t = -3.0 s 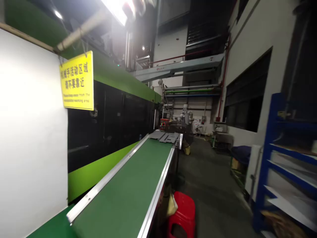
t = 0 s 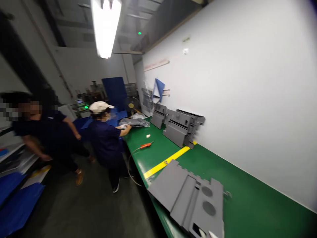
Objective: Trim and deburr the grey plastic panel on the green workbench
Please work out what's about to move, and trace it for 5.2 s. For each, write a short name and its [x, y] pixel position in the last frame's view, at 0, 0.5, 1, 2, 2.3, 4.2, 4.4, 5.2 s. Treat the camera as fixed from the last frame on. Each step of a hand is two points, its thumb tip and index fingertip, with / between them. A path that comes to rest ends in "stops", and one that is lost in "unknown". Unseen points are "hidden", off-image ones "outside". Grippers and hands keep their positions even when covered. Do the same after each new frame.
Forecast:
grey plastic panel: hidden hidden [179, 189] [187, 185] [187, 186] [186, 182] [191, 183] [186, 180]

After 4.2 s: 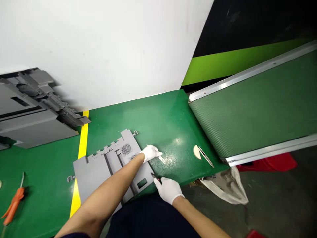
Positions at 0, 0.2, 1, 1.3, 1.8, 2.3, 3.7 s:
grey plastic panel: [113, 173] [115, 173] [114, 164] [120, 174] [120, 174] [118, 170] [118, 172]
red and black side cutters: [157, 178] [168, 176] [165, 161] [145, 145] [138, 138] stops
left hand: [165, 152]/[159, 155] [172, 152]/[166, 157] [124, 132]/[122, 134] [125, 136]/[124, 140] [125, 138]/[124, 139] [129, 132]/[127, 132] [140, 133]/[138, 136]
right hand: [158, 178]/[163, 185] [165, 176]/[166, 185] [161, 161]/[161, 170] [145, 147]/[148, 153] [139, 142]/[143, 150] [138, 140]/[143, 147] [137, 140]/[142, 146]

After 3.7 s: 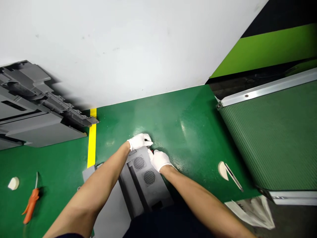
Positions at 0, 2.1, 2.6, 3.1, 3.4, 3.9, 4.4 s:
grey plastic panel: [129, 192] [140, 163] [133, 177] [128, 187] [133, 197] [133, 195] [137, 194]
red and black side cutters: [151, 151] [209, 196] [180, 186] [181, 186] [181, 196] [179, 190] [177, 187]
left hand: [154, 143]/[151, 144] [152, 184]/[155, 175] unknown
right hand: [150, 150]/[154, 156] [208, 198]/[206, 211] [181, 187]/[183, 200] [183, 184]/[187, 196] [184, 199]/[187, 206] [179, 193]/[182, 199] [177, 189]/[180, 194]

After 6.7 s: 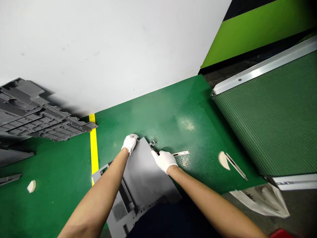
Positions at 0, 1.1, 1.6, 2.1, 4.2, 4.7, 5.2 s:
grey plastic panel: [135, 186] [135, 183] [133, 180] [130, 182] [156, 182] [147, 183] [124, 227]
red and black side cutters: [154, 149] [153, 148] [154, 149] [153, 146] [197, 161] stops
white utility knife: [180, 153] [180, 153] [180, 153] [180, 153] [180, 153] [180, 153] [170, 159]
left hand: [137, 137]/[139, 139] [158, 145]/[152, 144] [158, 141]/[153, 145] [154, 137]/[152, 140] [224, 206]/[230, 195] [156, 140]/[149, 141] [90, 145]/[85, 153]
right hand: [153, 151]/[158, 158] [152, 148]/[158, 155] [152, 148]/[158, 154] [153, 152]/[154, 151] [235, 188]/[230, 191] [239, 190]/[230, 189] [176, 156]/[173, 156]

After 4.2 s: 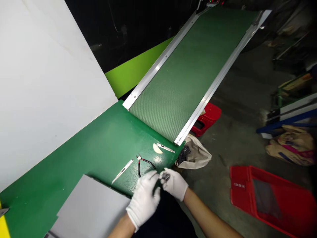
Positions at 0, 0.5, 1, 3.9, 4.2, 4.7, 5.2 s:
grey plastic panel: [84, 215] [95, 227] outside hidden hidden hidden hidden
white utility knife: [123, 171] [123, 171] [119, 182] outside outside outside outside
left hand: [156, 187]/[158, 175] [99, 173]/[92, 179] outside outside outside outside outside
right hand: [167, 167]/[165, 172] [171, 167]/[169, 171] [123, 175]/[124, 176] outside outside outside outside

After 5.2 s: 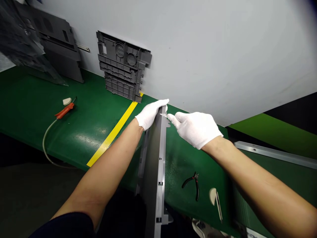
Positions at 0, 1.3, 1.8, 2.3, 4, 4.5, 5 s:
grey plastic panel: [156, 171] [173, 167] [204, 161] [181, 173] [179, 166] [179, 166] [180, 162]
white utility knife: [169, 117] [198, 179] [256, 180] [195, 150] hidden hidden hidden
left hand: [172, 99]/[165, 109] [194, 177]/[173, 171] unknown
right hand: [169, 117]/[180, 125] [193, 173]/[192, 185] [244, 177]/[249, 196] [178, 155]/[188, 164] unknown

